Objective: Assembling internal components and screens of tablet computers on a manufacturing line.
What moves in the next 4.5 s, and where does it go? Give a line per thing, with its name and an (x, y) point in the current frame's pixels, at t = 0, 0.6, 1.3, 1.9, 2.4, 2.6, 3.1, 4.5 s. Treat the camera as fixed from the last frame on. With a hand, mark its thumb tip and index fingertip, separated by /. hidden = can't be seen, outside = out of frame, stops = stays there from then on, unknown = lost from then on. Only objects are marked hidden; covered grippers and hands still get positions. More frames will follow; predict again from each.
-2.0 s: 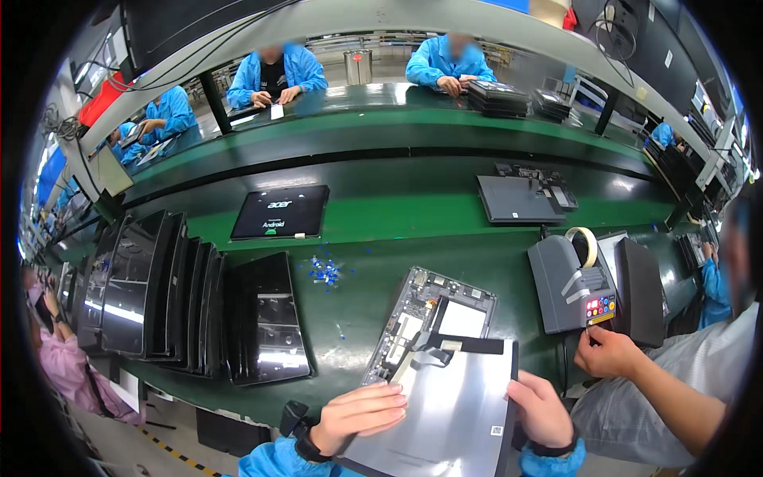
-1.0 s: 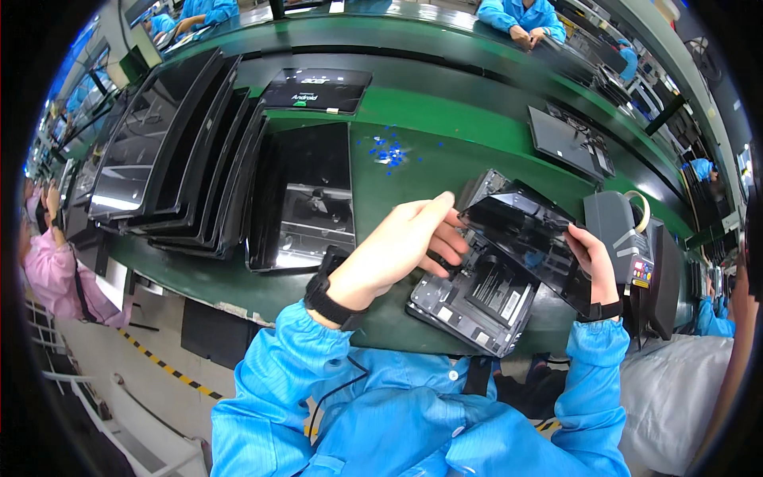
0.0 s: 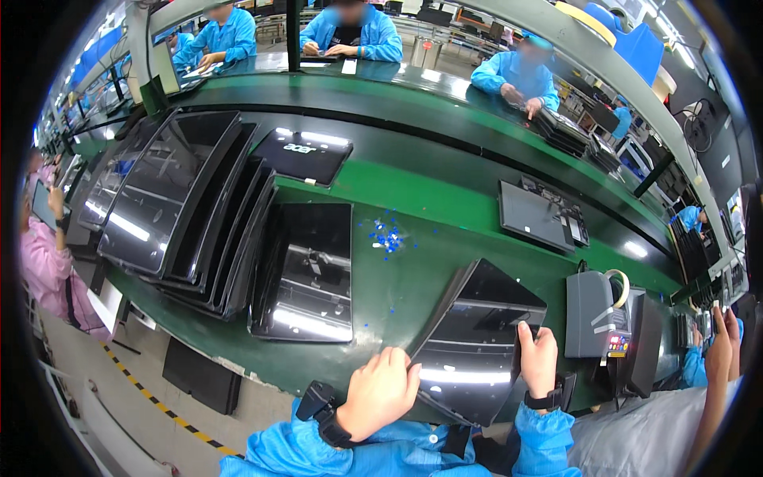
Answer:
tablet screen panel: (479, 342) (474, 343) (473, 342) (477, 347) (472, 354) (475, 354) (488, 354) (491, 354)
tablet chassis with circuit board: (451, 298) (451, 298) (451, 298) (435, 307) hidden hidden hidden hidden
left hand: (417, 368)/(403, 365) (413, 376)/(394, 378) (430, 315)/(418, 316) (423, 342)/(421, 321) (486, 288)/(481, 274) (490, 288)/(487, 285) (490, 288)/(489, 287) (499, 303)/(502, 269)
right hand: (523, 325)/(534, 338) (514, 336)/(536, 352) (513, 337)/(510, 328) (512, 328)/(502, 323) (501, 332)/(493, 334) (510, 341)/(506, 348) (599, 367)/(587, 367) (527, 325)/(531, 327)

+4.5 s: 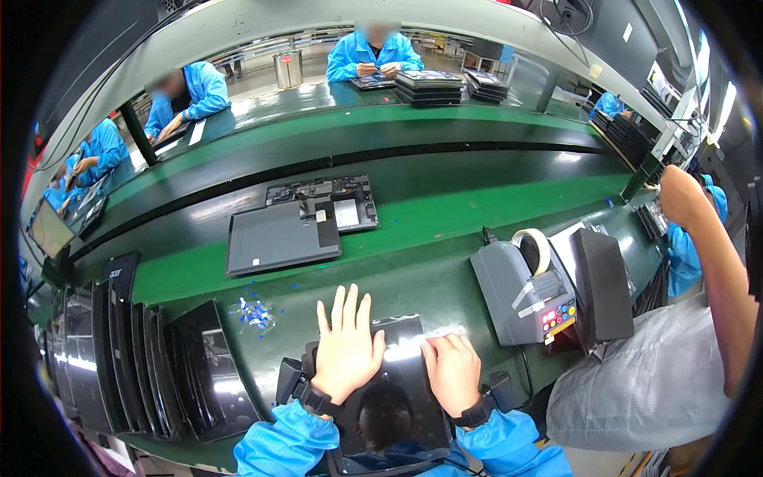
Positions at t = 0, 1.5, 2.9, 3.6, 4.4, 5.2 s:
tablet screen panel: (391, 394) (407, 406) (315, 461) (356, 215) (336, 193) (336, 193)
tablet screen panel: (283, 236) (283, 236) (283, 236) (283, 236) (197, 270) (226, 253)
tablet chassis with circuit board: (328, 196) (328, 196) (328, 196) (328, 196) (328, 196) (231, 208)
left hand: (379, 335)/(365, 298) (304, 390)/(288, 365) (330, 390)/(320, 361) (333, 190)/(328, 182) (145, 275)/(142, 276) (188, 244)/(181, 248)
right hand: (425, 344)/(432, 344) (547, 334)/(539, 338) (353, 379)/(359, 362) (480, 377)/(475, 381) stops

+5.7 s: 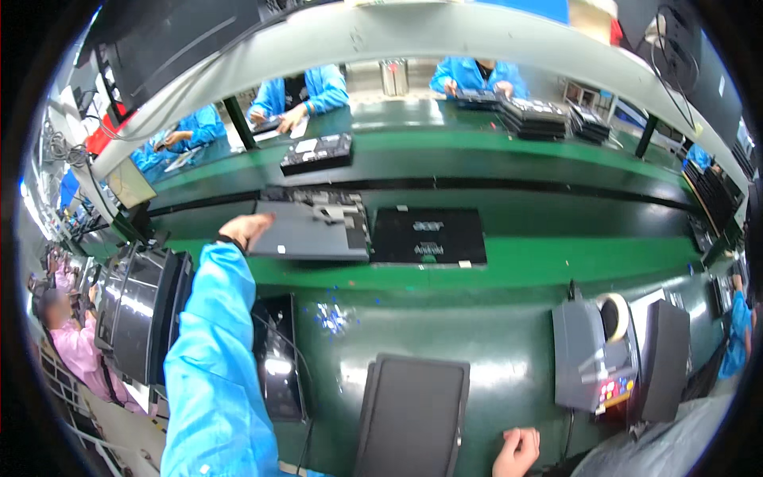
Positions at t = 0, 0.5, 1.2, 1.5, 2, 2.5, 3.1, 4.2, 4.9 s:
tablet screen panel: (310, 231) (385, 322) (440, 444) (436, 463) outside (428, 459) (431, 461) stops
tablet chassis with circuit board: (322, 200) (356, 252) (396, 394) stops
left hand: (269, 220)/(271, 224) (310, 364)/(315, 335) outside outside outside (371, 452)/(381, 443) (381, 453)/(382, 462) (385, 459)/(389, 451) (330, 323)/(332, 318)
right hand: (519, 432)/(512, 436) (519, 428)/(507, 408) (499, 430)/(499, 410) (495, 440)/(501, 413) (508, 445)/(503, 420) (497, 442)/(493, 425) stops

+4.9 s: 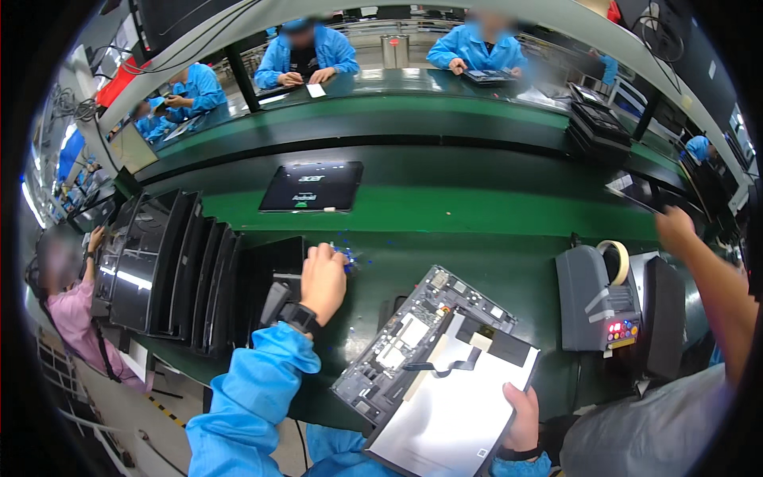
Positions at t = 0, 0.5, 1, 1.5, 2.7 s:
tablet screen panel: (453, 399) (457, 410) (460, 346) (542, 302) (434, 363)
left hand: (339, 267)/(341, 262) (369, 426)/(396, 410) (403, 285)/(419, 282) (382, 265)/(395, 264) (359, 377)/(359, 379)
right hand: (509, 387)/(502, 372) (523, 381)/(512, 371) (594, 372)/(575, 356) (556, 297)/(553, 287) (488, 356)/(482, 359)

